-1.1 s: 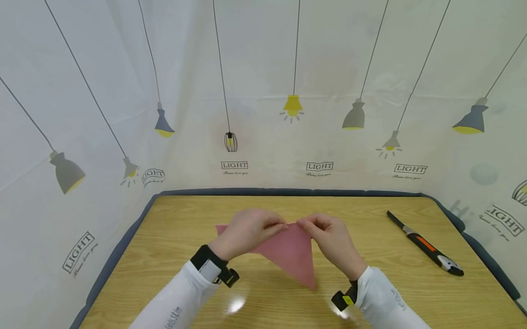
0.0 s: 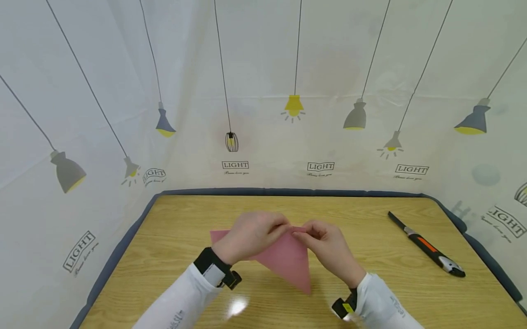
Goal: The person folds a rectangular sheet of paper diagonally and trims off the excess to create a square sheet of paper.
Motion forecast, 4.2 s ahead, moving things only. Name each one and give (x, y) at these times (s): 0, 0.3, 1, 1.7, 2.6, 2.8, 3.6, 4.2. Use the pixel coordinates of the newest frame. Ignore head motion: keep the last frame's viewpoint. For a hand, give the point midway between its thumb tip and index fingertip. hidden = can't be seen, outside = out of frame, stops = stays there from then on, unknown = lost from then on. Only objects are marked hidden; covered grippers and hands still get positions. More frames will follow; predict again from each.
pink sheet of paper: (278, 251) (282, 249) (289, 241) (299, 240) (296, 245) stops
left hand: (289, 226) (282, 227) (270, 222) (254, 220) (254, 219) (267, 226) (290, 255) (290, 254)
right hand: (294, 231) (299, 230) (312, 224) (324, 222) (316, 227) (314, 228) (313, 226) (309, 236)

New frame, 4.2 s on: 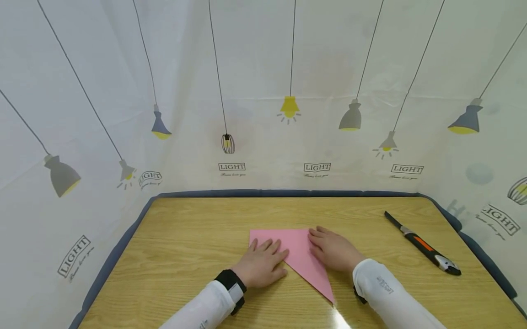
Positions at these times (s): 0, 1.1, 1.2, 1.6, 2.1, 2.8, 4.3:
black and orange utility knife: (422, 244) (422, 244) (422, 244) (422, 244) (422, 244) (422, 244) (398, 243)
left hand: (287, 255) (282, 244) (283, 244) (282, 257) stops
right hand: (307, 237) (296, 268) (296, 269) (294, 268) (294, 266) (344, 244) (392, 241)

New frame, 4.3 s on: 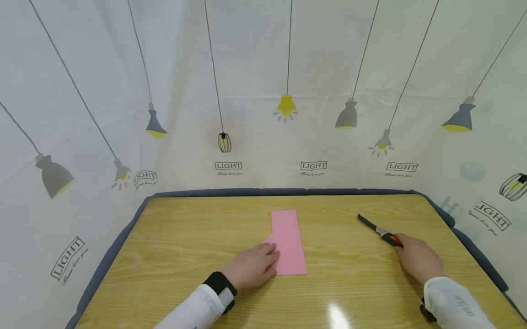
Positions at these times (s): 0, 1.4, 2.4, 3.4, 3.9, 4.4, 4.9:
black and orange utility knife: (394, 240) (335, 258) (333, 263) (333, 282) (330, 279) stops
right hand: (388, 238) (327, 253) (325, 259) (325, 276) stops

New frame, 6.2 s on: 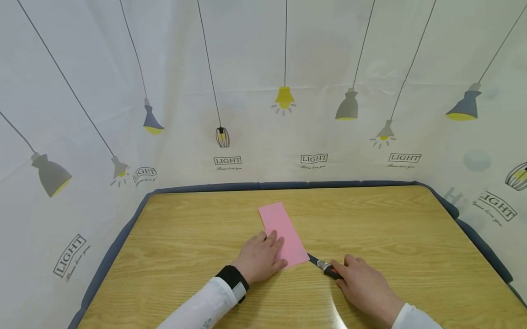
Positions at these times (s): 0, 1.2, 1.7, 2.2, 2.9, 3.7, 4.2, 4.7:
black and orange utility knife: (335, 272) (327, 266) (327, 265) (335, 261) (327, 265) (322, 262) (321, 261) (329, 259)
right hand: (330, 267) (325, 260) (323, 260) (330, 258) (324, 260) (319, 257) (318, 256) (324, 254)

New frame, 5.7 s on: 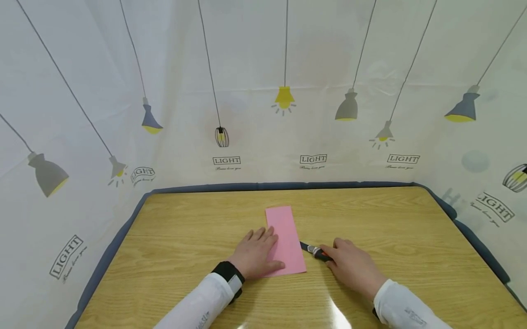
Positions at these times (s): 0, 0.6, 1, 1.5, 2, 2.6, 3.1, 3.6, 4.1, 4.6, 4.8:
black and orange utility knife: (324, 255) (317, 252) (317, 252) (327, 248) (319, 245) (314, 243) (320, 240) (316, 238) (313, 236) (313, 234) (321, 232)
right hand: (321, 251) (313, 249) (315, 248) (323, 245) (316, 241) (312, 240) (318, 237) (314, 235) (311, 233) (313, 232) (317, 229)

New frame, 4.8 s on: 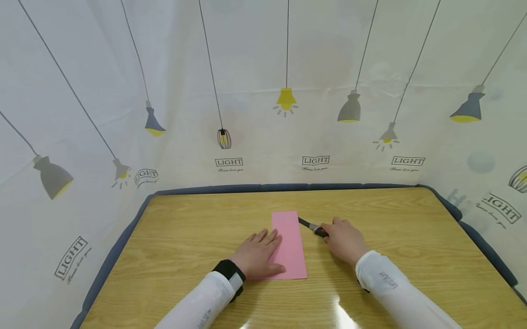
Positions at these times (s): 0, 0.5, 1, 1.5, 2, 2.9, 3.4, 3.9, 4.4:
black and orange utility knife: (324, 233) (325, 233) (315, 228) (315, 226) (328, 221) (397, 242) stops
right hand: (320, 231) (321, 230) (314, 225) (313, 223) (325, 219) (389, 239) (391, 241) (392, 240) (365, 232)

